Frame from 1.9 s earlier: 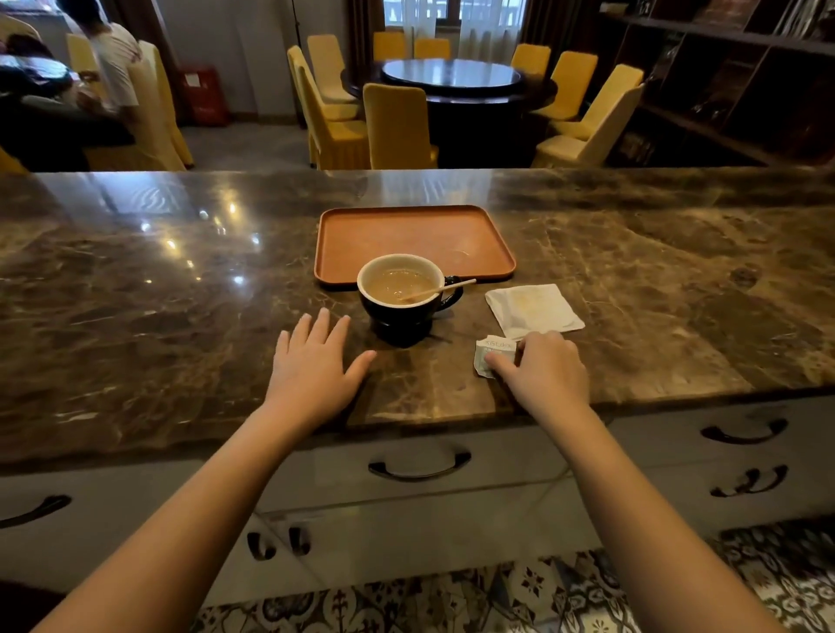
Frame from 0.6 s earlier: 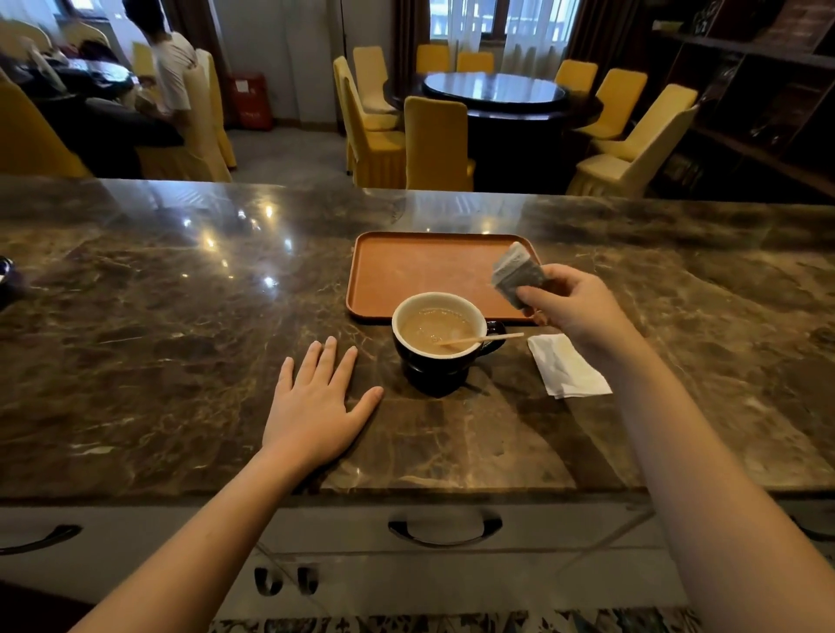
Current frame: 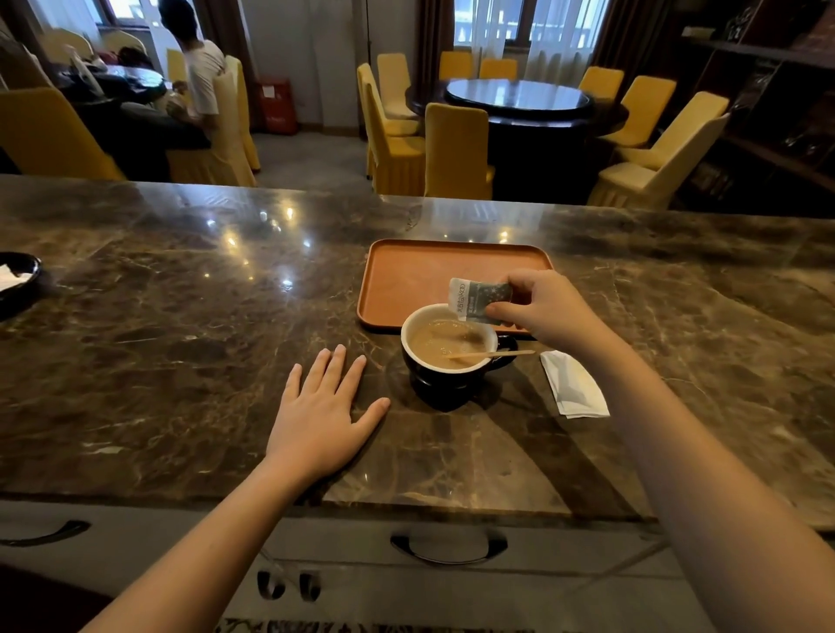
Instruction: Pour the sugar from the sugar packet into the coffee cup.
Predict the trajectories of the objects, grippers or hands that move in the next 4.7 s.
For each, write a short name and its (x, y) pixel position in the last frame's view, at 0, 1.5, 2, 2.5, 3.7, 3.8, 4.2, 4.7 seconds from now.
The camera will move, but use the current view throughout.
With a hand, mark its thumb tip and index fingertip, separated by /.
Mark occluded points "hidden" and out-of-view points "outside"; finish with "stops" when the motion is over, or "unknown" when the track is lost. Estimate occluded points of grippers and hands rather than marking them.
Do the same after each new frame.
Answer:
gray and white sugar packet: (479, 300) (479, 305) (476, 317) (480, 315) (552, 277) (565, 282) (596, 309) (612, 360)
right hand: (482, 309)/(490, 309) (485, 310)/(493, 310) (494, 310)/(484, 314) (495, 312)/(496, 316) (541, 298)/(539, 272) (550, 302)/(548, 276) (580, 322)/(584, 295) (610, 356)/(611, 337)

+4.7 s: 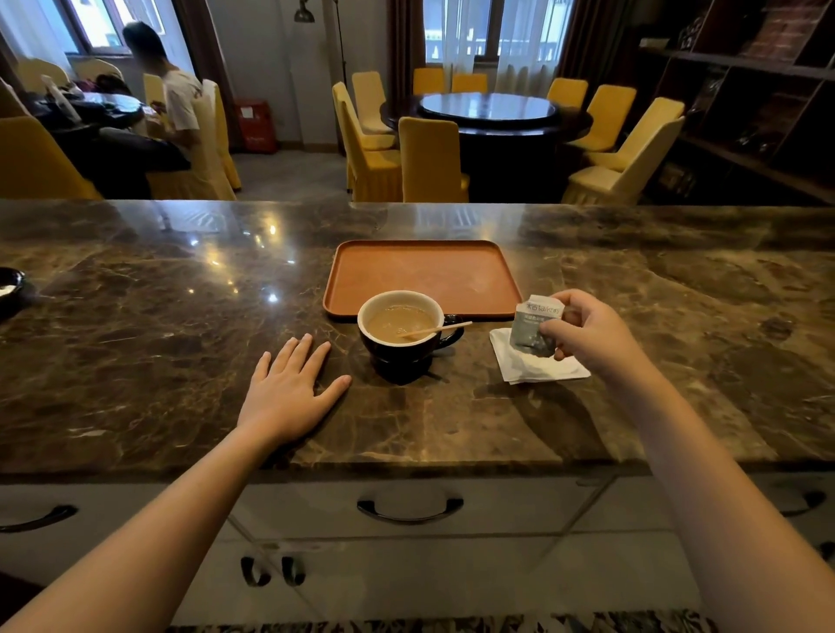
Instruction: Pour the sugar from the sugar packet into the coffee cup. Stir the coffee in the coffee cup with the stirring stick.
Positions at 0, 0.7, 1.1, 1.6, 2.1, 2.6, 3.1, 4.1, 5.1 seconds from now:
gray and white sugar packet: (536, 325) (500, 401) stops
wooden stirring stick: (437, 329) (437, 329) (437, 329) (434, 329) (420, 322) (425, 313) (441, 321) (440, 316) (434, 320)
right hand: (539, 324)/(538, 307) (504, 391)/(502, 376) (504, 389)/(507, 363) (454, 322)/(447, 303) (430, 304)/(418, 306) (442, 300)/(430, 295) (454, 292)/(441, 298) (443, 289)/(432, 296) (443, 305)/(430, 300)

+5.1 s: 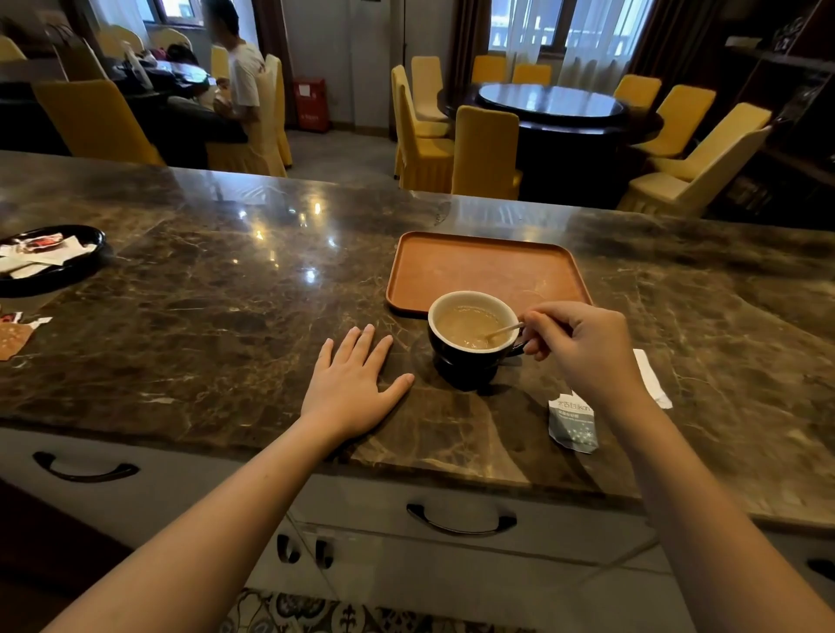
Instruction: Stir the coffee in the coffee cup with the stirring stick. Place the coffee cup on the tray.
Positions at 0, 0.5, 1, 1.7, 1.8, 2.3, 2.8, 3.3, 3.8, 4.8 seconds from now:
wooden stirring stick: (510, 328) (499, 333) (519, 304) (527, 303) (528, 305) (591, 299) (634, 367) (617, 387) (623, 383) (626, 420)
right hand: (528, 315)/(514, 307) (517, 317)/(506, 309) (549, 291)/(535, 280) (559, 292)/(548, 280) (563, 291)/(554, 275) (645, 292)/(632, 280) (671, 386)/(667, 369) (641, 406)/(648, 406) (650, 404)/(652, 420) (529, 345)/(533, 307)

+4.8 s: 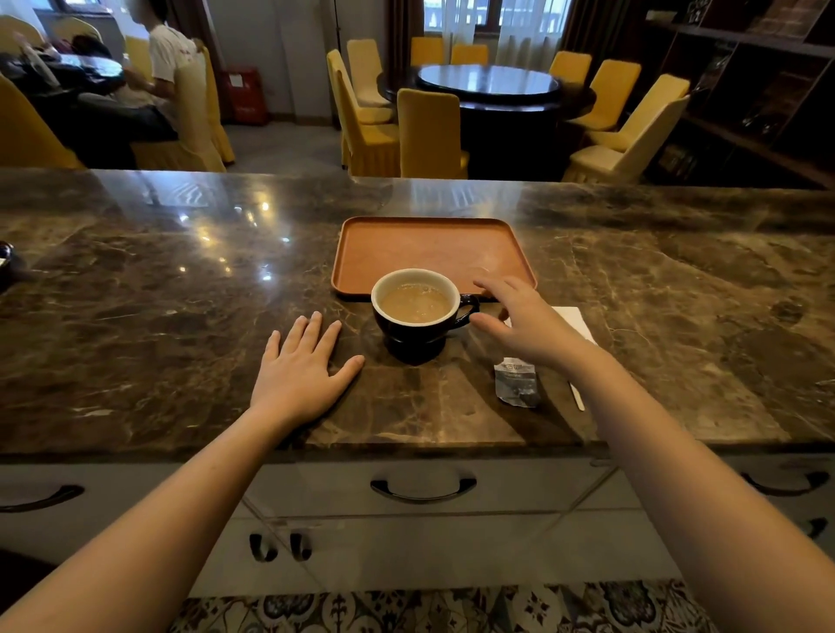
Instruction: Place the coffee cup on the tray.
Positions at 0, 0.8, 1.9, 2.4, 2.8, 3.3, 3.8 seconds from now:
black coffee cup with white rim: (415, 312) (416, 311) (426, 239) stops
right hand: (470, 314)/(472, 278) (459, 301)/(463, 313) (467, 236)/(466, 248) (468, 231)/(468, 246) (461, 229)/(462, 244) (463, 231)/(456, 230) (465, 231)/(455, 223)

